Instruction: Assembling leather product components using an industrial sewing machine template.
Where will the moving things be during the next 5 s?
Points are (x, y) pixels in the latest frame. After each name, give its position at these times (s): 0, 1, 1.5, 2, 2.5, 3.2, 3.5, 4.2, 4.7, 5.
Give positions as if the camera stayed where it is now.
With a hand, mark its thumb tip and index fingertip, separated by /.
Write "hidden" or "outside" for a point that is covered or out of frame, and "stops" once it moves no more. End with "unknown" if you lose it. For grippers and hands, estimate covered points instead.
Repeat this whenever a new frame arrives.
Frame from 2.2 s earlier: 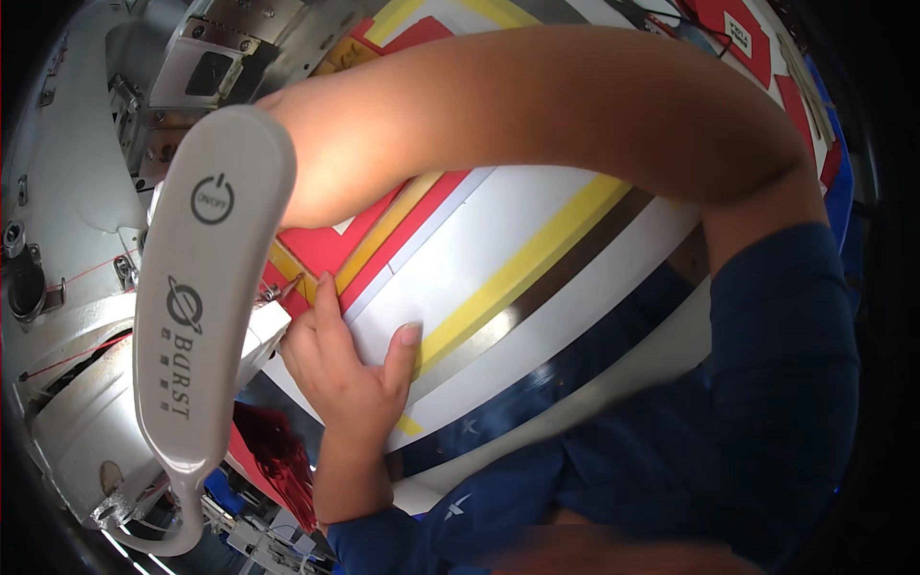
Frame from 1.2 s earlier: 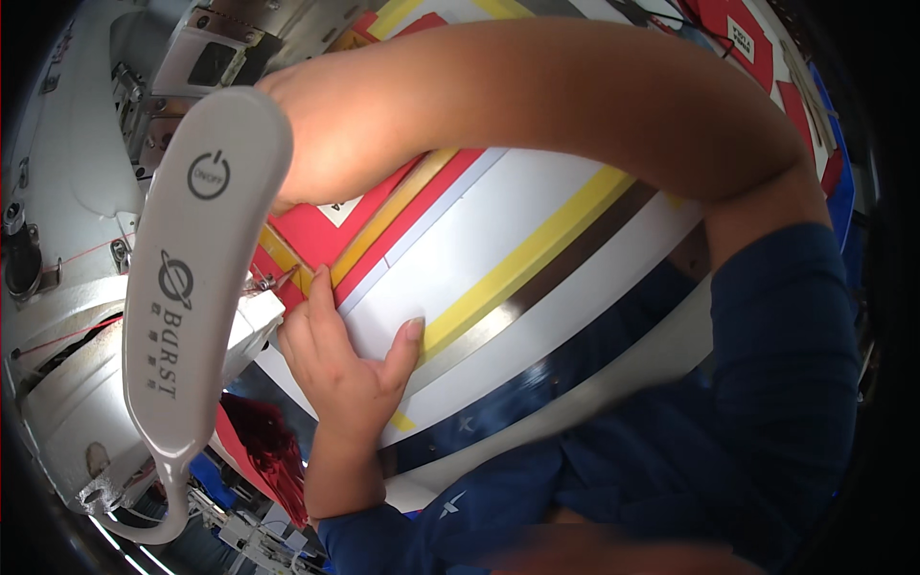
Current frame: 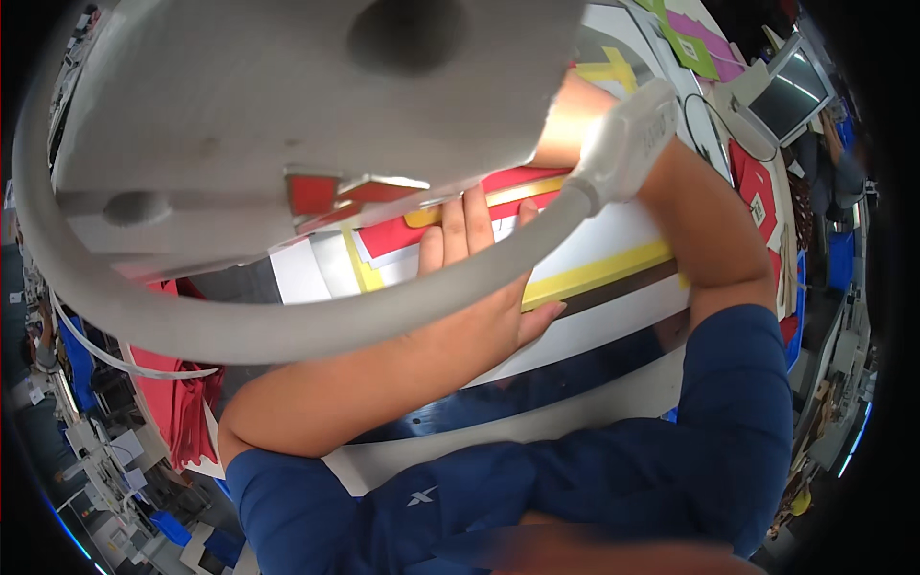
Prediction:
red panel with white BIMBA Y LOLA label: (482, 187) (485, 180) (488, 191) (485, 230) (490, 229) (499, 218) stops
left hand: (547, 306)/(527, 210) (543, 315)/(528, 207) (539, 343)/(542, 235) (544, 385)/(551, 286) (535, 382)/(543, 292) (518, 386)/(530, 294) (519, 387)/(528, 293) (490, 316)/(456, 211) (484, 301)/(448, 206) (486, 284)/(457, 197)
right hand: (492, 153)/(458, 122) (469, 143)/(452, 123) (468, 154)/(452, 131) (491, 201)/(489, 189) (503, 196)/(489, 177) (549, 185)/(546, 166) (549, 169)/(543, 145) (574, 185)/(576, 163) (592, 230)/(558, 167) (581, 240)/(565, 208)

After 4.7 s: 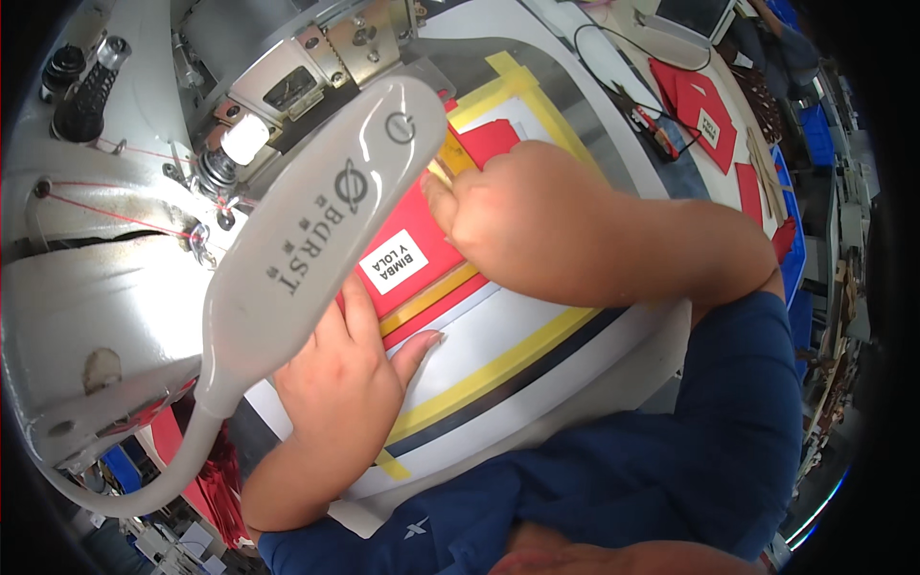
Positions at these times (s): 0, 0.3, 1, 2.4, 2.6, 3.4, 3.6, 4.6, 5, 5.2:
red panel with white BIMBA Y LOLA label: (395, 262) (395, 268) (429, 272) (414, 233) (427, 243) (386, 269) (376, 277) (352, 282) (348, 278) (352, 275)
left hand: (419, 340)/(343, 267) (412, 325)/(349, 254) (414, 335)/(352, 273) (412, 336)/(354, 274) (408, 344)/(351, 278) (384, 388)/(322, 305) (373, 395)/(310, 314) (350, 325)/(319, 256) (336, 318)/(320, 256) (341, 317)/(320, 255)
right hand: (504, 233)/(441, 181) (497, 246)/(470, 217) (499, 247)/(466, 203) (482, 240)/(453, 195) (489, 240)/(451, 190) (436, 269)/(421, 243) (425, 284)/(414, 262) (421, 349)/(394, 305) (431, 328)/(418, 316) (436, 343)/(409, 331)

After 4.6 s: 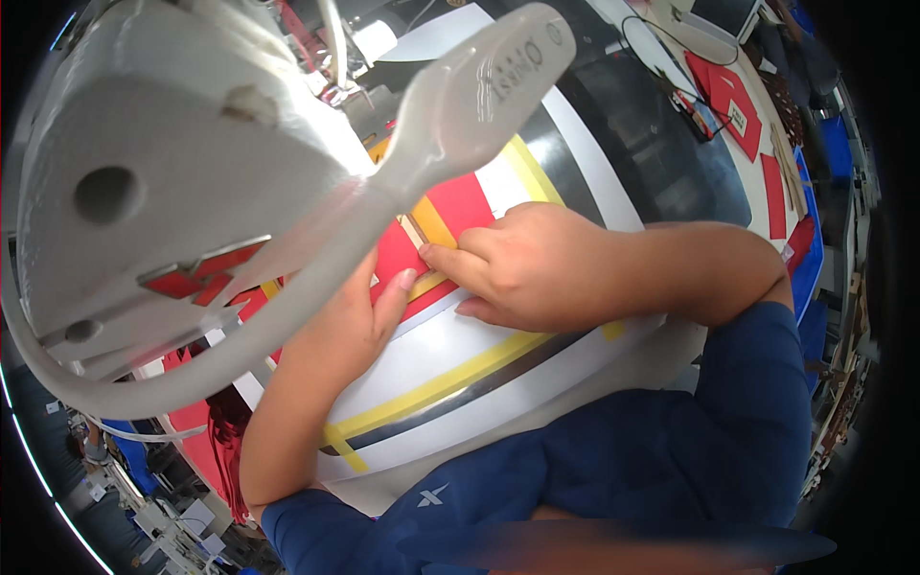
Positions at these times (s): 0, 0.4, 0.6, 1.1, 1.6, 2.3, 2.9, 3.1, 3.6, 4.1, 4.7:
red panel with white BIMBA Y LOLA label: (392, 249) (389, 244) (393, 241) (378, 244) (378, 247) (348, 238) (315, 192) (314, 195) (310, 211) (319, 193) (319, 193)
left hand: (403, 276)/(379, 202) (388, 269)/(378, 204) (393, 268)/(378, 203) (378, 283)/(369, 230) (379, 281)/(371, 223) (350, 265)/(344, 219) (318, 218)/(325, 166) (319, 218)/(327, 168) (230, 249)/(216, 245) (226, 244)/(213, 228) (257, 229)/(259, 209)
right hand: (476, 301)/(452, 254) (489, 278)/(477, 266) (492, 295)/(465, 283) (492, 301)/(485, 285) (487, 302)/(487, 286) (447, 295)/(461, 278) (440, 256)/(436, 230) (448, 258)/(442, 235) (465, 272)/(452, 242) (700, 556)/(664, 521) (636, 535)/(611, 476)

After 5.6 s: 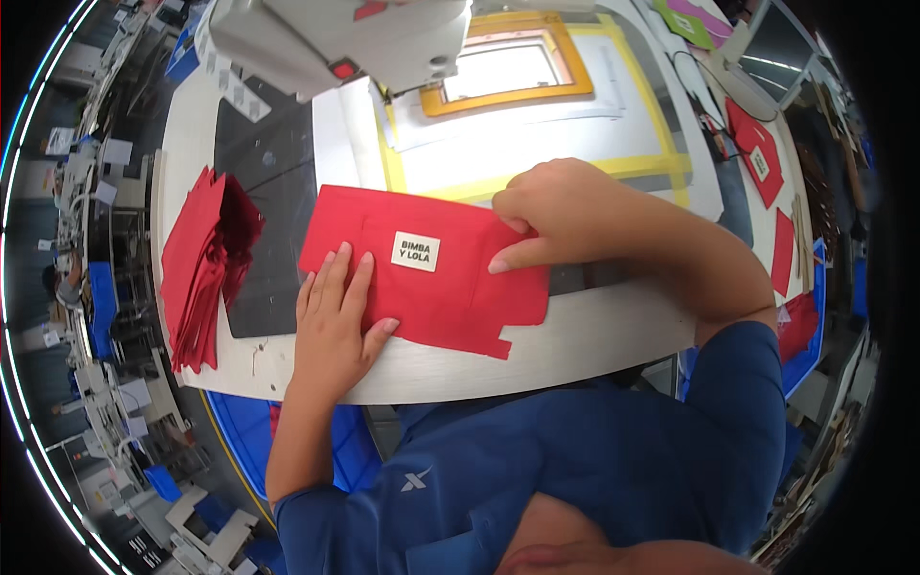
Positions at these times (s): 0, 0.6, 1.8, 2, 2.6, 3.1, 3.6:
red panel with white BIMBA Y LOLA label: (420, 262) (440, 266) (384, 255) (328, 254) (260, 454) (272, 445) (274, 414)
left hand: (389, 321)/(365, 259) (442, 285)/(454, 227) (357, 245)/(348, 243) (283, 268)/(289, 270) (231, 470)/(224, 457) (245, 463)/(238, 452) (256, 423)/(250, 412)
right hand: (506, 267)/(537, 232) (517, 292)/(482, 249) (500, 318)/(496, 287) (496, 315)/(493, 284) (545, 298)/(529, 270) (538, 293)/(522, 256) (540, 291)/(521, 255)

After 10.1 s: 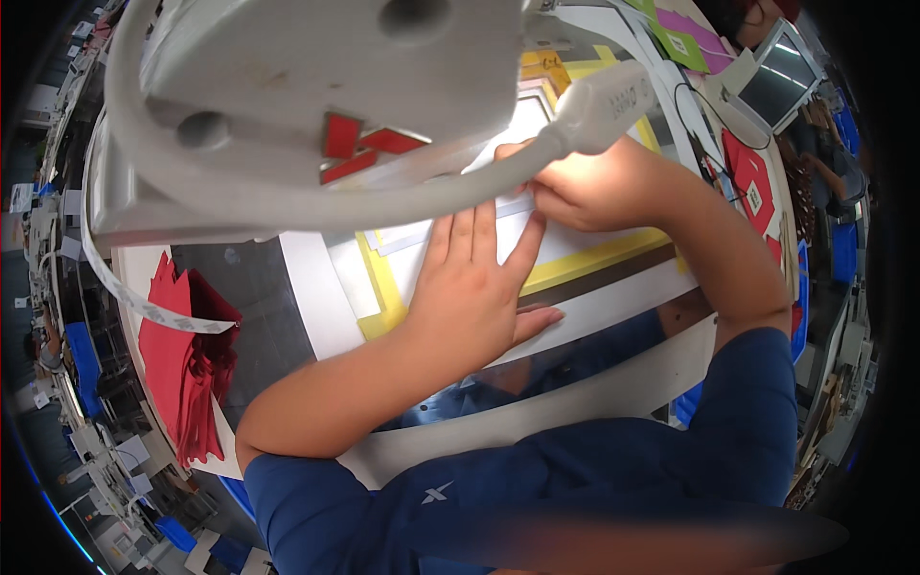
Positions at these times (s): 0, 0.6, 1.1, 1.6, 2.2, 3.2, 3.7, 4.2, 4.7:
plain red panel: hidden (162, 357) (158, 330) (141, 296) (272, 270) (349, 224) (505, 149) (524, 153) (526, 154)
left hand: (551, 312)/(538, 214) (340, 302)/(313, 264) (177, 337)/(175, 332) (190, 312)/(173, 288) (406, 334)/(351, 267) (353, 313)/(297, 262) (403, 283)/(358, 216) (436, 325)/(399, 245) (455, 336)/(415, 253)
right hand: (544, 180)/(529, 177) (572, 219)/(552, 207) (586, 247)/(582, 234) (578, 255)/(573, 238) (429, 310)/(423, 276) (469, 289)/(472, 233) (595, 241)/(606, 198) (620, 230)/(622, 188) (612, 247)/(621, 220)

